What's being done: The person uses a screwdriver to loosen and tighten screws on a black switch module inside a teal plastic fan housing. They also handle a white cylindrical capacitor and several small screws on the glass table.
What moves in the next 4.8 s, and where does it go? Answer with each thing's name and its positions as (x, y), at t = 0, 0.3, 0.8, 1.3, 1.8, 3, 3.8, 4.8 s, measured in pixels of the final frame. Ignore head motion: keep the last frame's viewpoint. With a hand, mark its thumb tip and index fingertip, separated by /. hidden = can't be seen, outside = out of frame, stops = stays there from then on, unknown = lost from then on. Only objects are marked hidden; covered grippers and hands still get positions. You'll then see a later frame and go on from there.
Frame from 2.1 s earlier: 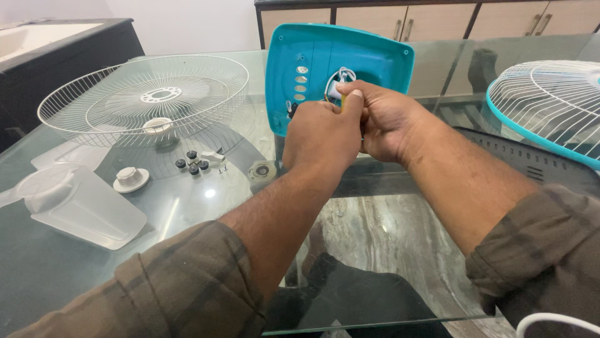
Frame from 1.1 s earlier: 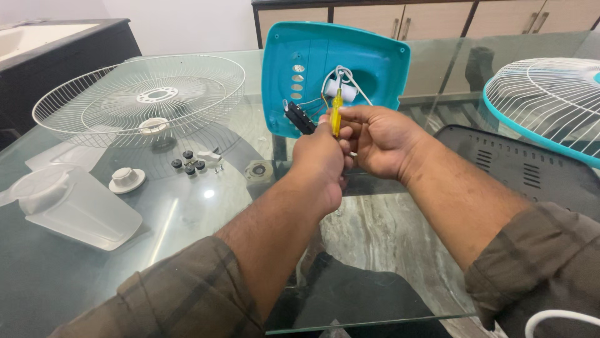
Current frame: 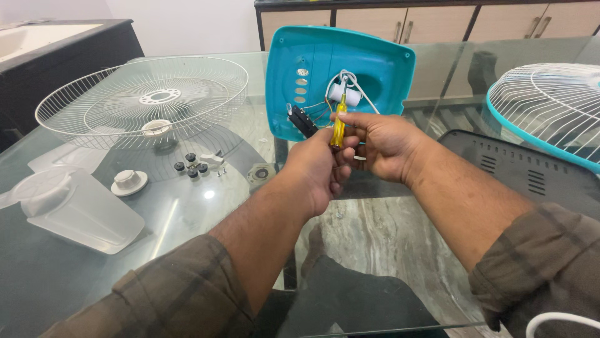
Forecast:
yellow-handled screwdriver: (339, 119) (344, 120) (357, 130) (364, 126) (383, 127) (377, 135) (342, 163) (340, 166)
left hand: (331, 129)/(351, 141) (319, 130)/(336, 149) (322, 96)/(334, 96) (317, 75)/(345, 73) (314, 73)/(338, 71) (315, 99)/(326, 113) (260, 172)/(255, 165) (229, 152)/(218, 125)
right hand: (341, 113)/(332, 120) (346, 114)/(333, 121) (359, 122)/(347, 131) (366, 117)/(354, 127) (388, 121)/(375, 125) (380, 131)/(369, 135) (343, 172)/(352, 164) (342, 175)/(349, 166)

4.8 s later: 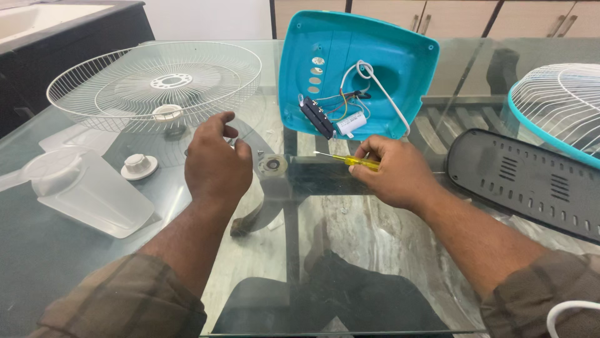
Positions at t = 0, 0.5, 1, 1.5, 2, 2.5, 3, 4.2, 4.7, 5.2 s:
yellow-handled screwdriver: (352, 161) (347, 163) (318, 159) (321, 166) (317, 165) (320, 165) (319, 164) (319, 165) (309, 148) (245, 130)
left hand: (241, 142)/(231, 114) (295, 164)/(289, 128) (279, 151)/(287, 148) (284, 164)/(287, 160) (282, 167)/(283, 163) (283, 168)/(284, 164) (283, 168)/(283, 165) (285, 169)/(282, 167) (270, 153)/(272, 152) (220, 138)/(219, 139)
right hand: (354, 170)/(362, 161) (350, 173)/(356, 162) (359, 168)/(353, 141) (345, 157)/(354, 133) (335, 153)/(348, 138) (368, 140)/(366, 133) (364, 144)/(365, 140) (371, 143)/(365, 137) (363, 149)/(380, 127) (358, 151)/(374, 134)

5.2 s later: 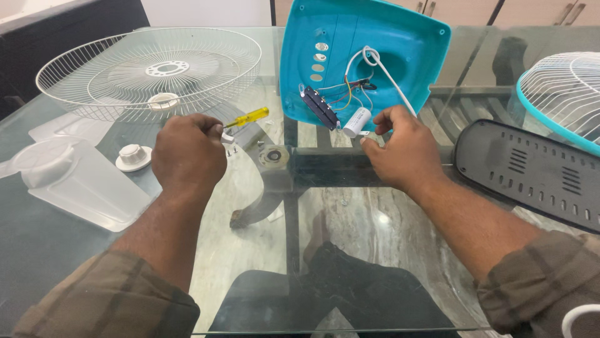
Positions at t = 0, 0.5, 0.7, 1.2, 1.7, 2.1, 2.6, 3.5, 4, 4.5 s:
yellow-handled screwdriver: (246, 119) (276, 125) (279, 128) (283, 131) stops
white cylindrical capacitor: (357, 122) (357, 122) (357, 122) (357, 122) (357, 124) (357, 123) (358, 123) (359, 122) (357, 109) (356, 114)
left hand: (220, 128)/(219, 129) (272, 150)/(268, 144) (276, 158)/(271, 151) (252, 142)/(253, 130) (263, 154)/(265, 142) (253, 152)/(251, 145) (257, 147)/(252, 134) (362, 165)/(354, 146) (355, 162)/(360, 137) (353, 162)/(354, 133)
right hand: (364, 142)/(381, 124) (363, 143)/(377, 129) (364, 144)/(376, 133) (364, 143)/(375, 134) (365, 144)/(375, 137) (364, 143)/(375, 137) (364, 142)/(374, 137) (369, 152)/(375, 142) (363, 147)/(362, 118) (364, 151)/(365, 136)

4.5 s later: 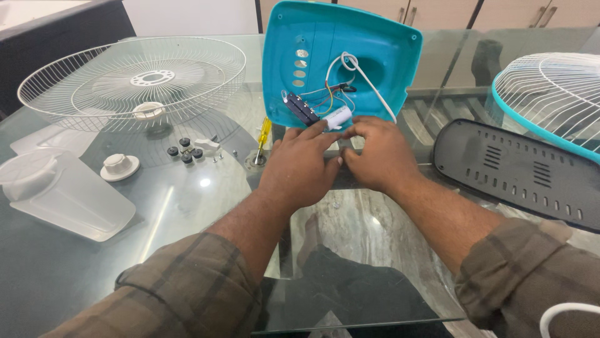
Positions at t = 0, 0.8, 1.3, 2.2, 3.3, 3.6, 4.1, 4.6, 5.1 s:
yellow-handled screwdriver: (263, 136) (263, 136) (263, 136) (263, 136) (263, 136) (263, 136) (263, 136) (247, 152) (234, 177)
left hand: (336, 164)/(336, 135) (260, 139)/(260, 118) (284, 144)/(279, 136) (294, 193)/(291, 183) (228, 183)/(221, 177) (230, 185)/(219, 178) (229, 186)/(220, 178) (226, 186)/(220, 178) (225, 196)/(230, 177)
right hand: (346, 153)/(347, 139) (360, 129)/(369, 112) (375, 138)/(387, 129) (341, 155)/(355, 155) (238, 178)/(236, 141) (239, 181)/(241, 158) (239, 182)/(234, 157) (269, 162)/(250, 141) (250, 180)/(246, 176)

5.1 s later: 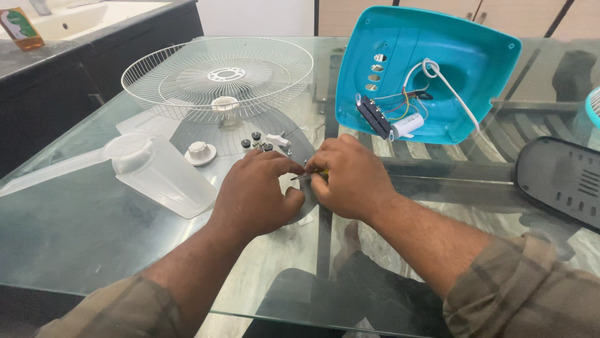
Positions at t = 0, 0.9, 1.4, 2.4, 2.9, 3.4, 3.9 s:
yellow-handled screwdriver: (315, 175) (322, 176) (336, 177) (335, 170) (334, 171) (319, 156) (324, 157)
left hand: (294, 191)/(299, 173) (296, 179)/(296, 176) (295, 177)/(293, 175) (293, 178)/(288, 178) (299, 182)/(288, 174) (289, 174)/(280, 177) (327, 171)/(324, 144)
right hand: (318, 178)/(313, 174) (336, 167)/(329, 168) (377, 181)/(355, 171) (421, 148)/(427, 148) (420, 153)/(425, 153) (418, 151)/(422, 155) (424, 142)/(429, 145)

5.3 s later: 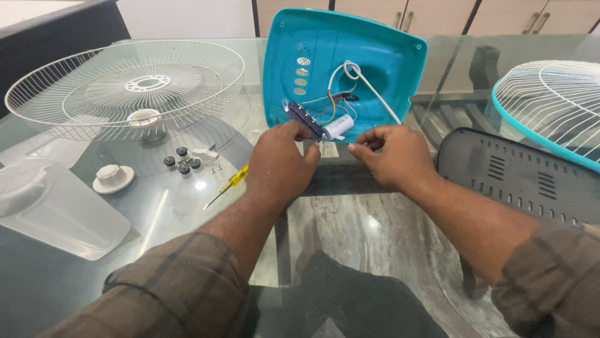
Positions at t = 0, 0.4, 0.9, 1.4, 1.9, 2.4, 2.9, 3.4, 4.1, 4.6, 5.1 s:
black switch module: (306, 120) (308, 120) (305, 122) (306, 123) (301, 110) (289, 92) (290, 93) stops
left hand: (313, 146)/(307, 138) (318, 147)/(311, 138) (323, 160)/(315, 137) (321, 158)/(308, 131) (316, 149)/(300, 112) (315, 157)/(285, 104) (316, 153)/(297, 115) (319, 131)/(317, 123) (299, 139)/(293, 138) (207, 165)/(201, 167) (208, 179)/(203, 175)
right hand: (350, 149)/(360, 146) (337, 137)/(354, 138) (345, 121)/(352, 129) (342, 126)/(350, 131) (340, 128)/(348, 133) (339, 133)/(347, 135) (341, 137)/(348, 139) (332, 142)/(328, 134) (325, 149)/(335, 129) (332, 149)/(341, 140) (333, 152)/(341, 146)

